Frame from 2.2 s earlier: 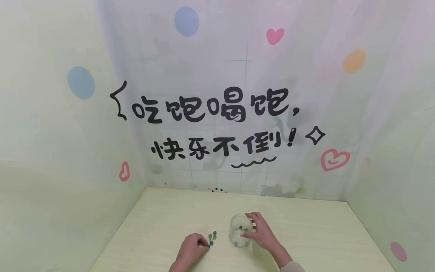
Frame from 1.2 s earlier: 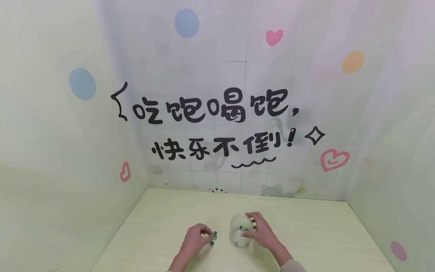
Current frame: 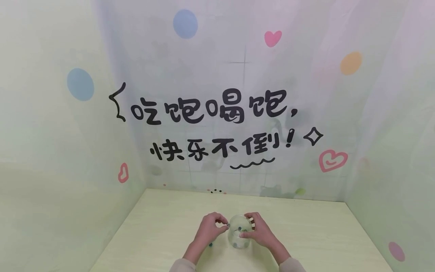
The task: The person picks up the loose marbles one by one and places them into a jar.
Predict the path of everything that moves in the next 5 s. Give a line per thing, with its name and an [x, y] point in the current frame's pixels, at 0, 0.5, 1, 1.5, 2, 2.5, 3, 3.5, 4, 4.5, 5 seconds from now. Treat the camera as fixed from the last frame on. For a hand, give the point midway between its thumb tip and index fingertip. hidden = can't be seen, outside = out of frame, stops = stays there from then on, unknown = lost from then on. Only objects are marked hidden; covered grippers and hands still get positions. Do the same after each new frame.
left hand: [222, 225] [230, 225] [223, 219] [213, 218] [208, 223] [204, 227] [203, 230] [202, 233] [202, 235] stops

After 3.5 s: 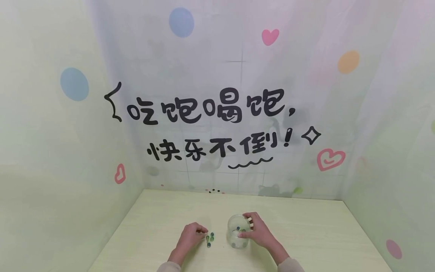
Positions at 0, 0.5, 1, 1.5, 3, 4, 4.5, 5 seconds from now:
pale green glass marble: [207, 237] [207, 237] [207, 237] [206, 237] [206, 233] [212, 226] [217, 225] [220, 224]
left hand: [201, 233] [201, 235] [202, 236] [200, 237] [200, 233] [205, 225] [210, 224] [214, 223]

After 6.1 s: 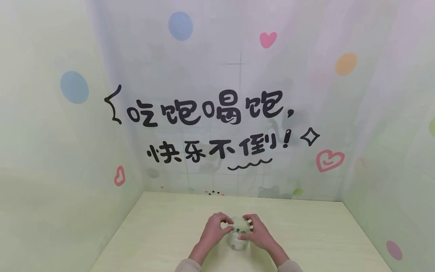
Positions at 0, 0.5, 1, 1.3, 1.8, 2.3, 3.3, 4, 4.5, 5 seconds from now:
yellow-green glass marble: [208, 243] [208, 243] [208, 243] [208, 243] [208, 243] [208, 243] [207, 242] [206, 242] [206, 239] [209, 233]
left hand: [227, 224] [219, 224] [213, 226] [209, 228] [205, 230] [203, 235] [201, 240] [201, 240] [200, 237] [203, 231]

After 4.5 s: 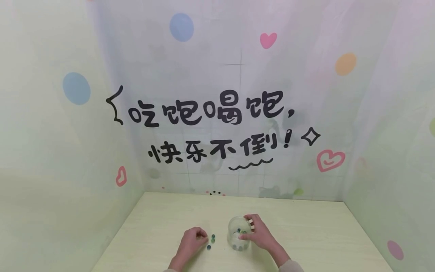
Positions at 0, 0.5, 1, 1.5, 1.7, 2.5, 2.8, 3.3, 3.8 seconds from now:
yellow-green glass marble: [207, 239] [211, 233] [215, 227] [219, 225] [222, 224] [232, 226] hidden hidden hidden
left hand: [202, 237] [204, 230] [210, 226] [214, 223] [216, 223] [225, 224] [225, 224] [218, 226] [212, 230]

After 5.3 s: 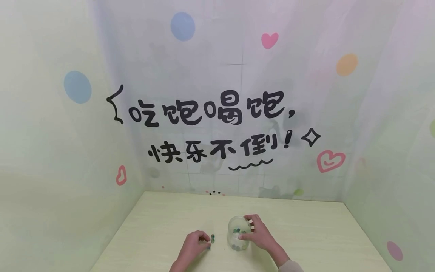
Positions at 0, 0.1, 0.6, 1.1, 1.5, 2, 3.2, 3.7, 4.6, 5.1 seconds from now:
dark blue glass marble: [209, 247] [209, 247] [209, 247] [209, 246] [210, 242] [212, 238] [231, 226] hidden hidden hidden
left hand: [205, 242] [204, 243] [204, 246] [204, 245] [205, 242] [206, 238] [225, 225] [225, 224] [210, 233] [206, 238]

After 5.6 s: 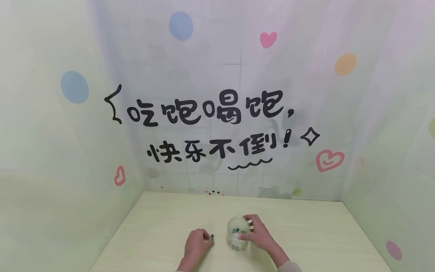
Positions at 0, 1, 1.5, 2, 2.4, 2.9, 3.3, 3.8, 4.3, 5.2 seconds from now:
green glass marble: [212, 240] [211, 241] [210, 240] [209, 237] [210, 234] [215, 229] [221, 225] [230, 225] hidden hidden
left hand: [205, 239] [204, 240] [203, 240] [203, 237] [204, 234] [208, 229] [215, 225] [224, 224] [220, 223] [211, 229]

